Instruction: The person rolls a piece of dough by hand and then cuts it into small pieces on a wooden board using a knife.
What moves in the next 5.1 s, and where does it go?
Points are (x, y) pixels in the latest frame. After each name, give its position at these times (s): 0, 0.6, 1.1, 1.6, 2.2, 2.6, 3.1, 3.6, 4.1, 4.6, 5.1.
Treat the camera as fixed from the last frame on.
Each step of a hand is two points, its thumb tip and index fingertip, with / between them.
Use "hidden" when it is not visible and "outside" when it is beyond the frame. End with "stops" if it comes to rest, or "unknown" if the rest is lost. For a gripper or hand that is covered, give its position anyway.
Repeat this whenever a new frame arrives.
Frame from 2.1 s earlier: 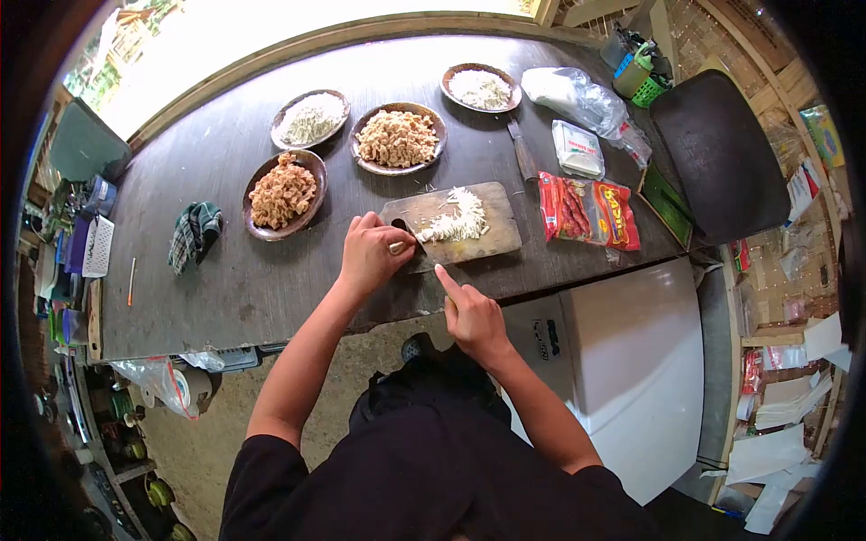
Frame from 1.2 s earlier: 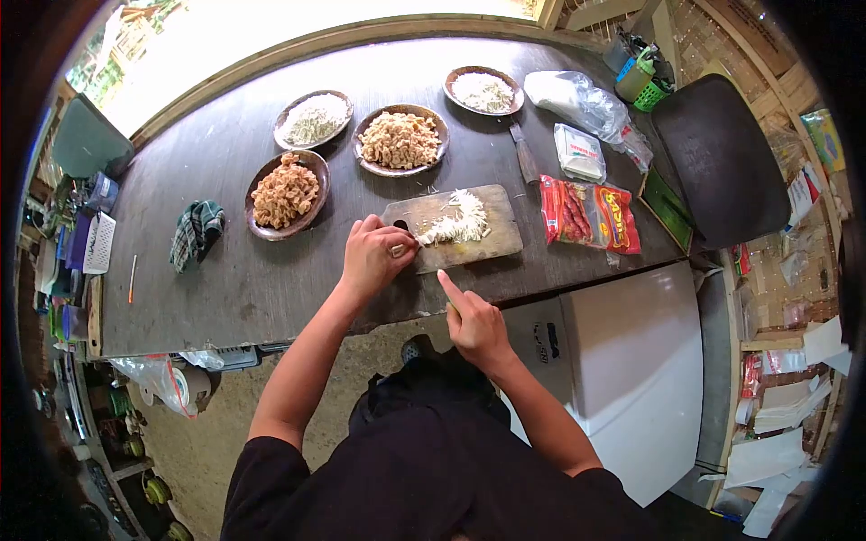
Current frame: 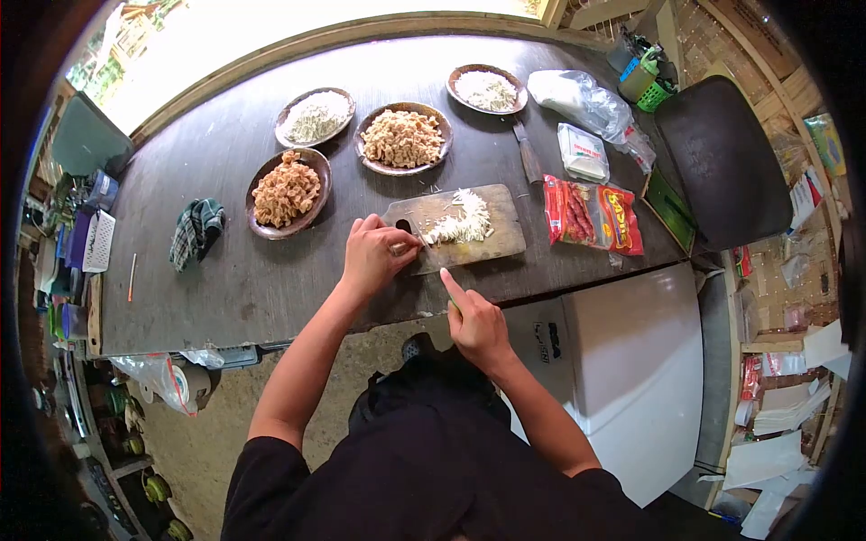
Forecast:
green-handled knife: (436, 261) (434, 259) (433, 259) (470, 249) (468, 261) (465, 273) (458, 275) (460, 272) (458, 268) (452, 263) (449, 267)
rolled strip of dough: (401, 248) (398, 249) (399, 248) (400, 250) (409, 248) stops
left hand: (414, 251)/(412, 245) (414, 252)/(412, 244) (414, 251)/(412, 244) (416, 250)/(415, 243) (425, 250)/(423, 244) stops
right hand: (452, 306)/(444, 269) (452, 304)/(443, 267) (449, 305)/(443, 266) (478, 293)/(478, 255) (477, 304)/(477, 266) (474, 314)/(472, 278) (468, 317)/(465, 284) (472, 312)/(468, 280) (469, 308)/(464, 275) (466, 307)/(461, 275) (462, 309)/(455, 276)

